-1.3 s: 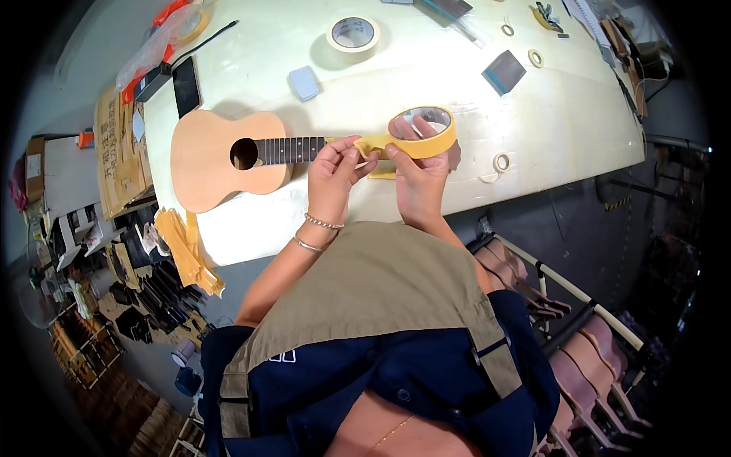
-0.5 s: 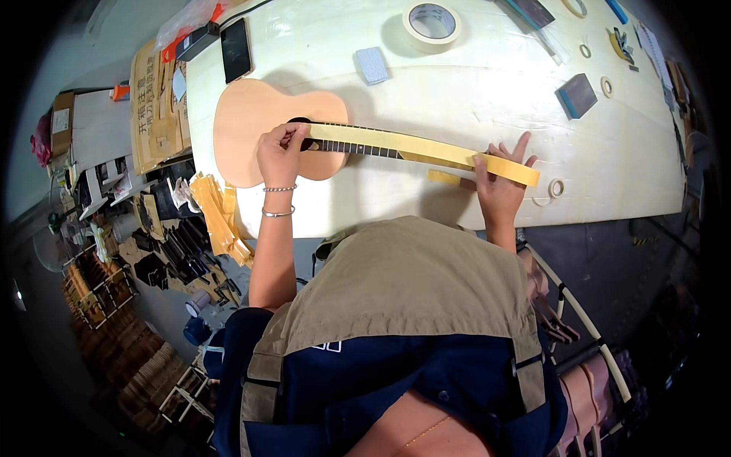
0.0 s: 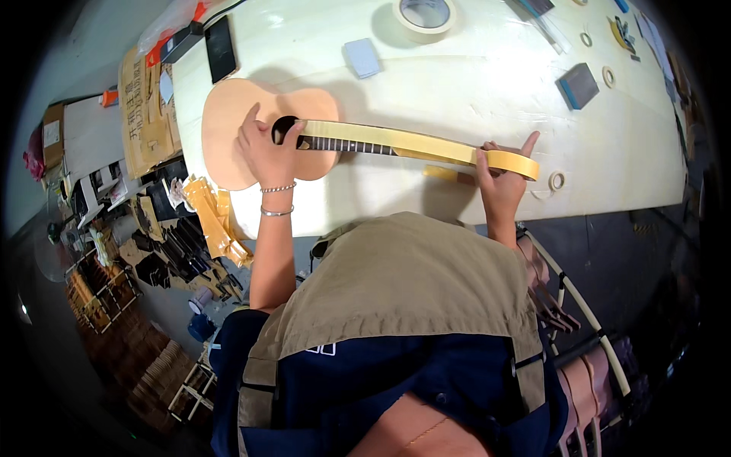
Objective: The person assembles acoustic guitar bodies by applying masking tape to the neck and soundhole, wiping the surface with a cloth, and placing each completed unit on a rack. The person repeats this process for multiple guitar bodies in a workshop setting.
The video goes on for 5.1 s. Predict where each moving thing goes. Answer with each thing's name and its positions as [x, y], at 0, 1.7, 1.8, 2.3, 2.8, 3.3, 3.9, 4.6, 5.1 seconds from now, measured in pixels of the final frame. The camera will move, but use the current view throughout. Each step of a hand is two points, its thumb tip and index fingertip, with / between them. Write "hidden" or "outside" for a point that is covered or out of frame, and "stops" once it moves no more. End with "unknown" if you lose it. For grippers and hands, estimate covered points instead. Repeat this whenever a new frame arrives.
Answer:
yellow masking tape roll: [508, 163] [458, 178] [470, 178] [498, 162] [477, 166] [493, 146] [487, 150] stops
blade with yellow taped handle: [448, 175] [411, 134] [408, 134] [400, 186] [398, 186] [398, 186] [398, 186] [408, 162] [408, 143]
left hand: [292, 125]/[265, 106] [405, 152]/[402, 116] [404, 155]/[402, 117] [397, 191]/[393, 157] [363, 163]/[364, 161] [298, 131]/[292, 127] [325, 157]/[308, 124] [403, 174]/[395, 161] [411, 154]/[403, 118]
right hand: [480, 153]/[537, 135] [414, 184]/[408, 176] [417, 188]/[416, 183] [464, 169]/[500, 139] [504, 182]/[518, 149] [458, 136]/[505, 110] [455, 137]/[488, 108] [452, 134]/[470, 104] [450, 135]/[460, 110]

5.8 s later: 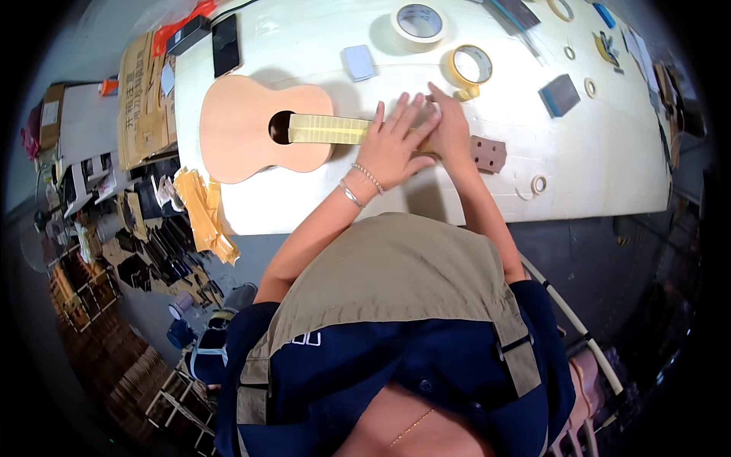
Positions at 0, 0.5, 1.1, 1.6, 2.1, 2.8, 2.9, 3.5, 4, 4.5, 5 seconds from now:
blade with yellow taped handle: [392, 160] [384, 179] stops
small light blue sandpaper piece: [359, 63] [360, 56] [292, 131] [306, 145] [339, 57] [339, 57] [339, 57] [339, 57] [353, 42] [342, 56] [342, 56]
small yellow tape scrap: hidden hidden hidden hidden hidden [292, 122] [273, 124] hidden hidden hidden hidden
left hand: [424, 159]/[428, 115] [266, 123]/[237, 104] [276, 124]/[245, 105] [277, 126]/[247, 105] [298, 119]/[297, 121] [291, 126]/[286, 125] [270, 133]/[266, 132] [200, 204]/[178, 212] [363, 38]/[360, 34] [387, 158]/[374, 161] [465, 246]/[467, 245]
right hand: [430, 105]/[434, 83] [351, 63]/[376, 49] [310, 141]/[299, 128] [317, 144]/[312, 138] [365, 84]/[369, 48] [381, 124]/[385, 121] [382, 122]/[386, 120] [387, 122]/[391, 120] [371, 136]/[380, 137] [375, 145]/[381, 135] [511, 309]/[515, 311]

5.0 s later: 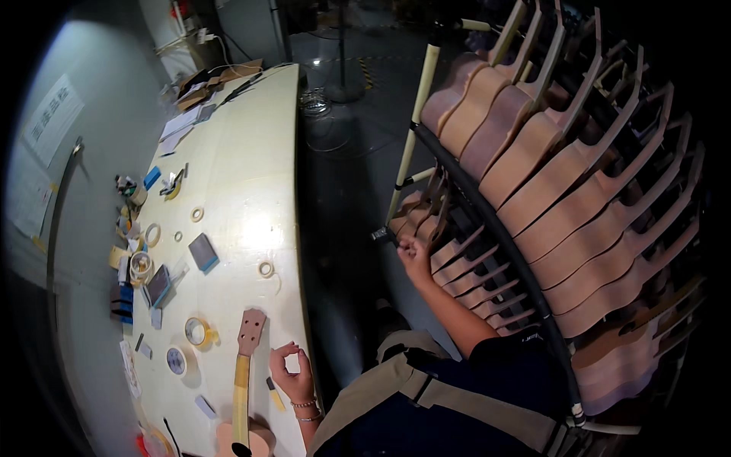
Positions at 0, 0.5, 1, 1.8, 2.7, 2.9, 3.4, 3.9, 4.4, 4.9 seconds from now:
left hand: [301, 350]/[298, 350] [369, 232]/[365, 231] [353, 202]/[350, 201] [324, 211]/[324, 210] [246, 177]/[240, 182] [247, 180]/[240, 184] [247, 183]/[238, 186] [246, 170]/[237, 170] [240, 164]/[234, 162] [241, 173]/[237, 173]
right hand: [401, 249]/[405, 240] [437, 175]/[434, 173] [460, 172]/[456, 175] [446, 208]/[445, 211] [371, 228]/[375, 222] [370, 227]/[373, 221] [369, 223]/[370, 217] [366, 222]/[366, 218] [370, 227]/[371, 224] [366, 227]/[366, 226]

